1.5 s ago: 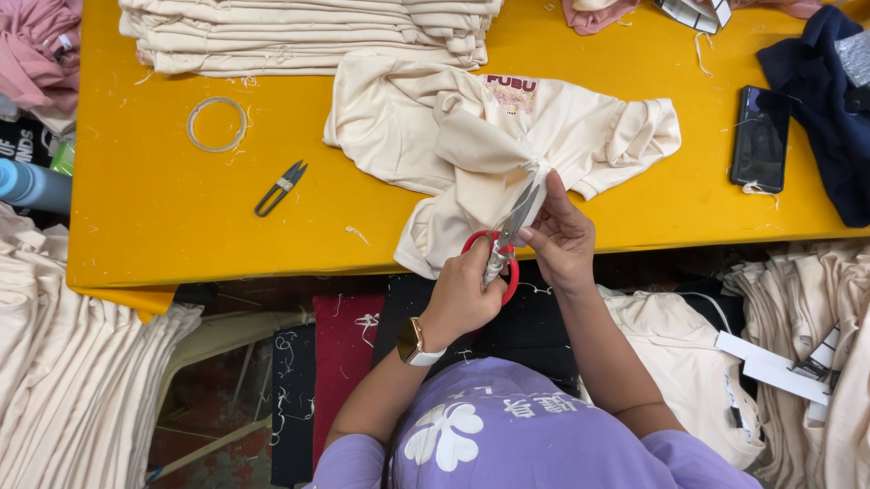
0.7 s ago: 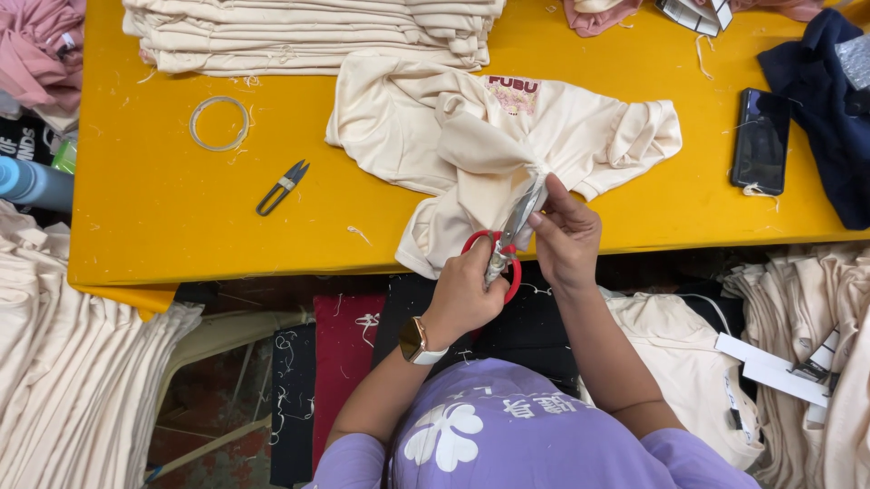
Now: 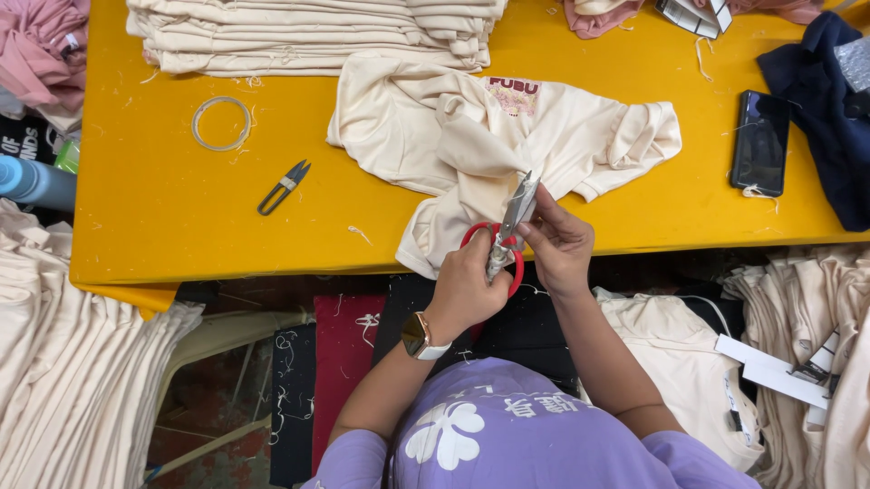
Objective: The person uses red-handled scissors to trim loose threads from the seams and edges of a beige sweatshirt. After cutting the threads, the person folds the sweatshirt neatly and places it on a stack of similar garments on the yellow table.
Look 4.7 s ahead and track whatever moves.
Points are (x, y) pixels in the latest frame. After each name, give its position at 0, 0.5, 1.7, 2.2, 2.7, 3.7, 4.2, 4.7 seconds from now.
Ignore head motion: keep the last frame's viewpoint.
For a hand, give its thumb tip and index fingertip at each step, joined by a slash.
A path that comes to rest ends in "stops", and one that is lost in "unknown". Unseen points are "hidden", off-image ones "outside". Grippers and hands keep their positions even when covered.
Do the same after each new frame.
red-handled scissors: (504, 239) (498, 236) (404, 82) (236, 138) (251, 190) (260, 226) (268, 259) (408, 286)
beige sweatshirt with FUBU logo: (488, 144) (486, 148) (506, 184) (470, 173) (472, 160) (481, 147) (470, 145) (482, 141)
left hand: (500, 272)/(494, 256) (495, 266)/(496, 245) (390, 104)/(384, 109) (283, 143)/(286, 115) (272, 176)/(268, 161) (284, 222)/(275, 190) (294, 266)/(282, 231) (435, 294)/(429, 263)
right hand: (515, 230)/(540, 189) (513, 226)/(528, 197) (425, 315)/(442, 291) (717, 138)/(697, 113) (559, 176)/(582, 149) (502, 187)/(494, 177) (601, 132)/(607, 88) (480, 204)/(487, 201)

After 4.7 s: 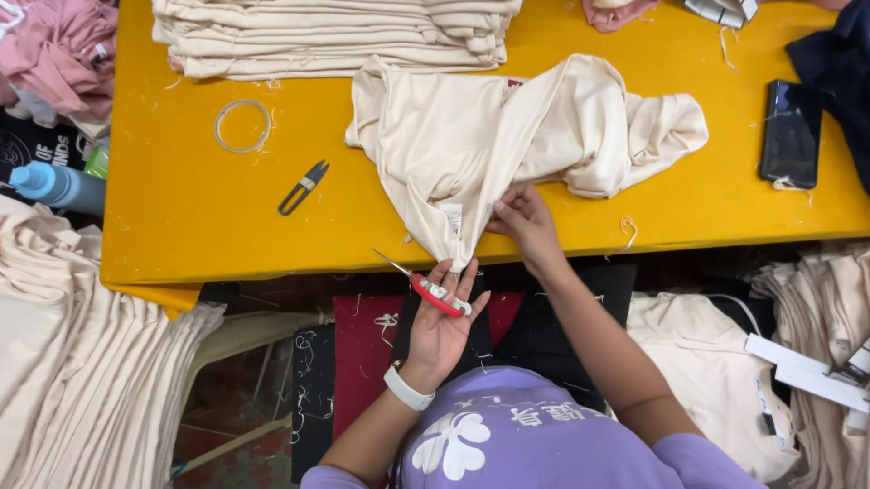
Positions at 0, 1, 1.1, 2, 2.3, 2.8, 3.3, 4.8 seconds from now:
red-handled scissors: (427, 287) (499, 262) (498, 261) (506, 264) (512, 262) (517, 261) (477, 239) (405, 308)
beige sweatshirt with FUBU logo: (500, 140) (510, 148) (509, 149) (507, 151) (508, 151) (511, 152) (508, 149) (496, 165)
left hand: (454, 294)/(448, 263) (486, 291)/(487, 272) (489, 290)/(490, 270) (492, 293)/(498, 269) (502, 291)/(503, 263) (509, 290)/(509, 267) (508, 254)/(494, 235) (417, 332)/(422, 307)
right hand: (499, 204)/(506, 200) (530, 241)/(557, 198) (530, 241)/(556, 198) (543, 232)/(562, 203) (539, 236)/(564, 196) (538, 239)/(565, 196) (519, 261)/(528, 223) (556, 201)/(573, 153)

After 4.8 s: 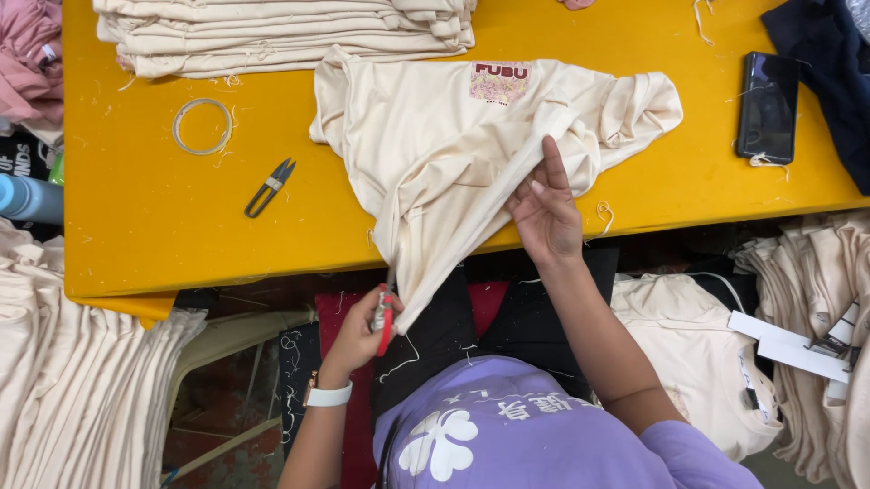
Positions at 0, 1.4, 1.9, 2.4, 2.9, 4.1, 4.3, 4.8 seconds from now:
red-handled scissors: (385, 307) (485, 262) (489, 261) (494, 262) (498, 262) (504, 264) stops
left hand: (399, 330)/(402, 305) (473, 289)/(474, 268) (477, 288)/(480, 269) (484, 289)/(486, 267) (487, 289)/(489, 270) (494, 293)/(493, 274) stops
right hand: (531, 191)/(547, 140) (522, 233)/(554, 182) (525, 231)/(556, 179) (528, 231)/(558, 183) (536, 228)/(558, 188) stops

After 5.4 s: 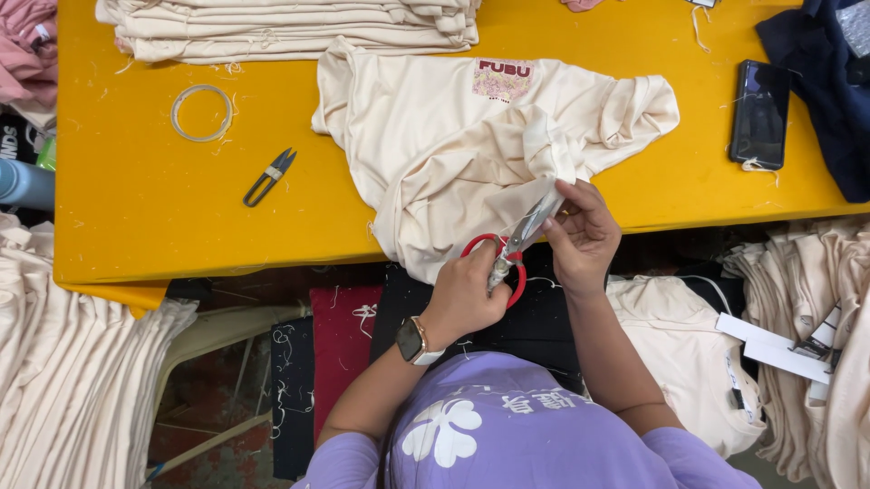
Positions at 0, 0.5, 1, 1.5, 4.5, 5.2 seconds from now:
red-handled scissors: (508, 253) (511, 252) (514, 247) (283, 215) (243, 204) (243, 204)
beige sweatshirt with FUBU logo: (476, 153) (476, 154) (476, 154) (474, 151) (475, 100) (470, 79)
left hand: (497, 285)/(496, 264) (498, 284)/(500, 270) (503, 279)/(505, 259) (282, 233)/(267, 214) outside outside
right hand: (546, 217)/(566, 184) (551, 219)/(571, 187) (539, 224)/(573, 172) (558, 233)/(566, 204) outside outside

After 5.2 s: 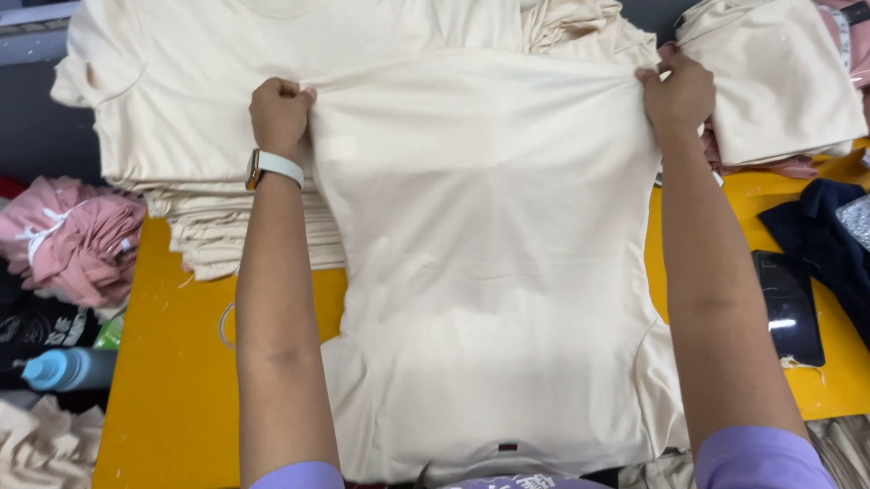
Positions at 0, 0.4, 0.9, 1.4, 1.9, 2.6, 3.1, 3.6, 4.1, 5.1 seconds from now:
beige sweatshirt with FUBU logo: (489, 272) (500, 266) (500, 266) (500, 266) (500, 266) (488, 290) (495, 299) (484, 287) (491, 195) (529, 427)
left hand: (303, 89)/(298, 91) (246, 340)/(252, 320) (293, 177)/(297, 172) (279, 84)/(286, 75) (283, 329)/(266, 339) (273, 443)/(259, 442) (227, 446)/(236, 434) (241, 433)/(248, 412) (211, 215)/(214, 198) (281, 361)/(246, 347)
right hand: (642, 69)/(660, 58) (726, 242)/(735, 247) (748, 339)/(746, 350) (750, 338)/(743, 348) (749, 336)/(736, 351) (733, 430)/(741, 408) (770, 433)/(771, 444) (653, 434)/(658, 376) (751, 187)/(740, 171) (800, 332)/(830, 304)

